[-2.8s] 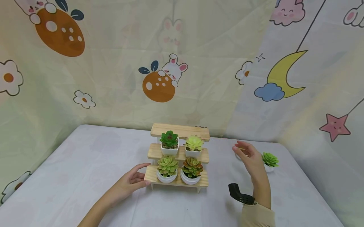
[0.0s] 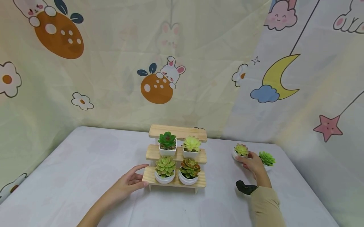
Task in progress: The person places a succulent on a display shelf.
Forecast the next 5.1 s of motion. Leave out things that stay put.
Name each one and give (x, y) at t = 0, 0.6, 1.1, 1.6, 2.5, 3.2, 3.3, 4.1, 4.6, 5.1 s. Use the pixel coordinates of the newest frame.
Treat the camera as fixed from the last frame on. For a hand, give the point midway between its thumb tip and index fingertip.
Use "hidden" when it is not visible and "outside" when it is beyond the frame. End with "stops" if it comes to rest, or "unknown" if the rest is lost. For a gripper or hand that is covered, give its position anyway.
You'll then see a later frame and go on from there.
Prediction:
red-tipped yellow-green succulent in round white pot: (241, 152) (239, 152) (239, 152) (240, 152) (240, 154) (233, 148) (231, 146) (219, 134) (212, 132) (208, 130)
right hand: (244, 156) (244, 156) (243, 155) (243, 156) (243, 157) (235, 150) (233, 148) (220, 137) (213, 136) (209, 133)

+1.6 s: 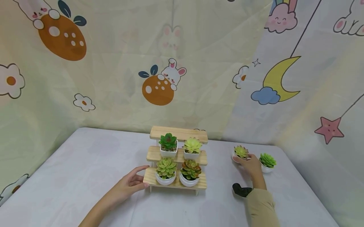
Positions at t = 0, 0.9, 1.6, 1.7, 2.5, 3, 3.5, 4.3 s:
red-tipped yellow-green succulent in round white pot: (241, 154) (241, 156) (234, 149) (232, 147) (220, 136) (213, 133) (209, 131) (197, 127)
right hand: (244, 157) (244, 159) (236, 152) (234, 150) (221, 139) (214, 137) (210, 135) (199, 132)

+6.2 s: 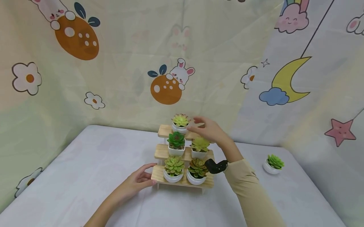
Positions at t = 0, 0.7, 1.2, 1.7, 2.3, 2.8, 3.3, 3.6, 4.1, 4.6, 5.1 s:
bright green succulent in round white pot: (274, 164) (274, 164) (274, 164) (274, 164) (274, 164) (273, 162) (256, 144) (240, 137) (216, 125) (202, 124) hidden
right hand: (192, 123) (250, 140) (277, 155) (280, 165) (277, 168) (275, 166) (257, 148) (241, 140) (216, 130) (202, 129) unknown

